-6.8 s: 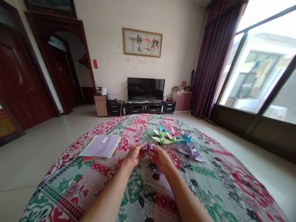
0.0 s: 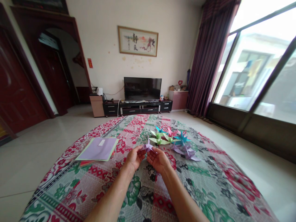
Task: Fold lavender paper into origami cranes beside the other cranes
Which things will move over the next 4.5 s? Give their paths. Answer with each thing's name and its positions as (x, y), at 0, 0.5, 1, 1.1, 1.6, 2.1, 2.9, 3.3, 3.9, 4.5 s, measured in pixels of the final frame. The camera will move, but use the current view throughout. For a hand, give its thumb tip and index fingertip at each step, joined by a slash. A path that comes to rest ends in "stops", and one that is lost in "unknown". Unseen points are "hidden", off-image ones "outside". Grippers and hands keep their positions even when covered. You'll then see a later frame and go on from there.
lavender origami crane: (148, 147) (148, 147) (148, 147) (148, 147) (145, 151) (145, 153) (148, 150) (149, 151) stops
left hand: (142, 146)/(143, 146) (142, 146)/(143, 146) (142, 146)/(142, 146) (141, 145)/(141, 145) (140, 145)/(141, 147) (143, 146)/(143, 150) (146, 146)/(147, 145) (146, 148)/(148, 146) stops
right hand: (152, 149)/(151, 148) (152, 149)/(151, 148) (152, 148)/(152, 148) (152, 147)/(151, 147) (153, 146)/(149, 146) (147, 152)/(146, 151) (150, 148)/(151, 147) (149, 149)/(149, 148) stops

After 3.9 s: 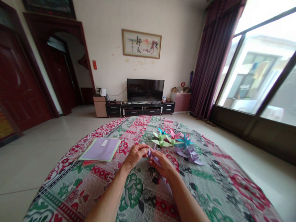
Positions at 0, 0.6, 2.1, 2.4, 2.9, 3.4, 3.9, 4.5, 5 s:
left hand: (149, 149)/(152, 148) (148, 149)/(151, 148) (149, 151)/(152, 150) (149, 151)/(152, 151) (148, 148)/(150, 148) (149, 148)/(151, 145) stops

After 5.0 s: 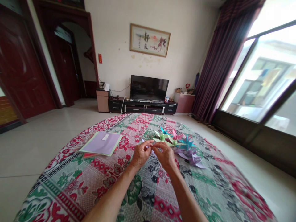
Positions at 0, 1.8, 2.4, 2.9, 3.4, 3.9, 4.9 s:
lavender origami crane: (153, 150) (151, 149) (153, 146) (152, 151) (160, 150) (161, 148) hidden
left hand: (151, 147)/(153, 141) (149, 144)/(150, 139) (142, 142)/(143, 137) (146, 146)/(147, 142) (153, 148)/(155, 145) (152, 145)/(154, 143) unknown
right hand: (154, 147)/(153, 147) (154, 148)/(155, 146) (157, 149)/(158, 146) (156, 152)/(156, 151) (168, 153)/(168, 150) (168, 150)/(166, 149) (157, 148)/(153, 147)

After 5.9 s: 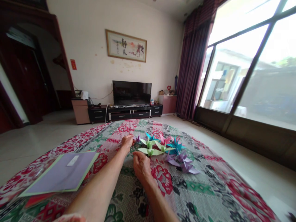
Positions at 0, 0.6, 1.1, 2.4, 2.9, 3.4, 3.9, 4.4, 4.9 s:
left hand: (133, 138)/(134, 135) (134, 137)/(135, 135) (135, 137)/(136, 134) (130, 140)/(130, 137) (106, 158)/(112, 153) (86, 171)/(82, 169) (73, 169)/(76, 168) (69, 169)/(75, 170) (77, 170)/(77, 169)
right hand: (137, 154)/(132, 153) (136, 156)/(130, 155) (136, 156)/(130, 155) (135, 156)/(131, 155) (117, 173)/(111, 167) (98, 183)/(91, 177) (98, 182)/(91, 178) stops

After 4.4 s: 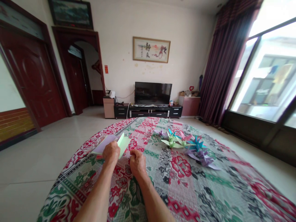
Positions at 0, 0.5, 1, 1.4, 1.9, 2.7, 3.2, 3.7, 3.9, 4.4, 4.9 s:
lavender origami crane: (195, 156) (195, 156) (195, 156) (195, 156) (190, 154) (189, 149) (190, 149) (190, 150) (190, 150) (189, 150) (187, 148)
left hand: (116, 144)/(117, 146) (119, 146)/(119, 146) (126, 145)/(121, 146) (176, 155)/(183, 155) (188, 156)/(192, 153) (188, 154)/(190, 151) (190, 154)/(190, 151) (189, 155)/(189, 149) (188, 155)/(188, 150) (187, 154)/(188, 150) (186, 154)/(185, 148)
right hand: (134, 157)/(129, 153) (135, 156)/(129, 153) (141, 154)/(136, 149) (183, 161)/(183, 153) (195, 156)/(191, 152) (192, 153)/(187, 148) (193, 154)/(189, 150) (195, 155)/(192, 151) (197, 157)/(191, 152) (195, 156)/(190, 152) (193, 155)/(189, 152)

